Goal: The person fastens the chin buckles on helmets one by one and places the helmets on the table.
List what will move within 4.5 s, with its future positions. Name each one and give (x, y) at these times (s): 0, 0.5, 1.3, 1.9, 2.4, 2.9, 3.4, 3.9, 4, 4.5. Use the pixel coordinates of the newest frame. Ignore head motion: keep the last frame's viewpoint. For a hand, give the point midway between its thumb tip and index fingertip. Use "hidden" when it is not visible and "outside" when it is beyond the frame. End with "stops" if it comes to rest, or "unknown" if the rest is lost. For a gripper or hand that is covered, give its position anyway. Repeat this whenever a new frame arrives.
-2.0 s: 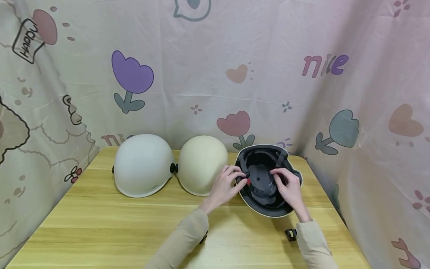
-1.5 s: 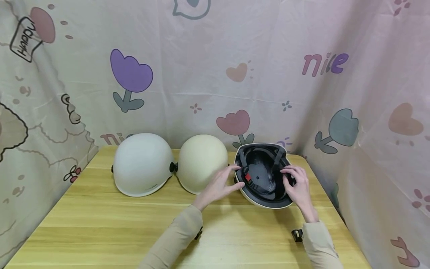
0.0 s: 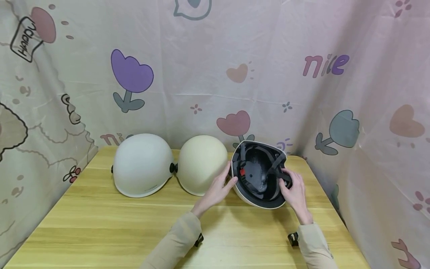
white helmet: (259, 174) (259, 175) (254, 175) (253, 174) (254, 173) (256, 173) (260, 175) (259, 175) (259, 175) (251, 174)
left hand: (229, 169) (229, 169) (235, 168) (233, 164) (230, 164) (229, 165) (231, 167) (234, 166) (235, 165) (236, 160)
right hand: (280, 176) (279, 178) (272, 182) (269, 182) (264, 177) (250, 167) (239, 167) (242, 166) (243, 165) (246, 161)

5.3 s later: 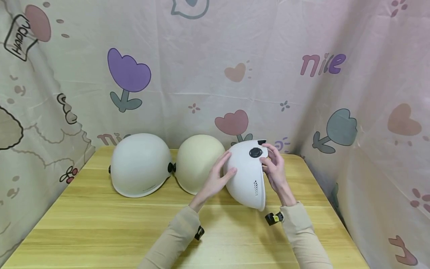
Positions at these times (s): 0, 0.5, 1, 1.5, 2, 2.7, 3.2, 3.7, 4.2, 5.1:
white helmet: (246, 173) (248, 173) (251, 173) (258, 173) (257, 169) (260, 169) (262, 170) (263, 171) (266, 172) (263, 174)
left hand: (230, 161) (229, 160) (229, 159) (234, 159) (234, 158) (237, 160) (240, 162) (241, 164) (242, 165) (238, 170)
right hand: (258, 153) (264, 152) (267, 153) (276, 154) (282, 156) (284, 156) (279, 155) (280, 156) (279, 158) (280, 164)

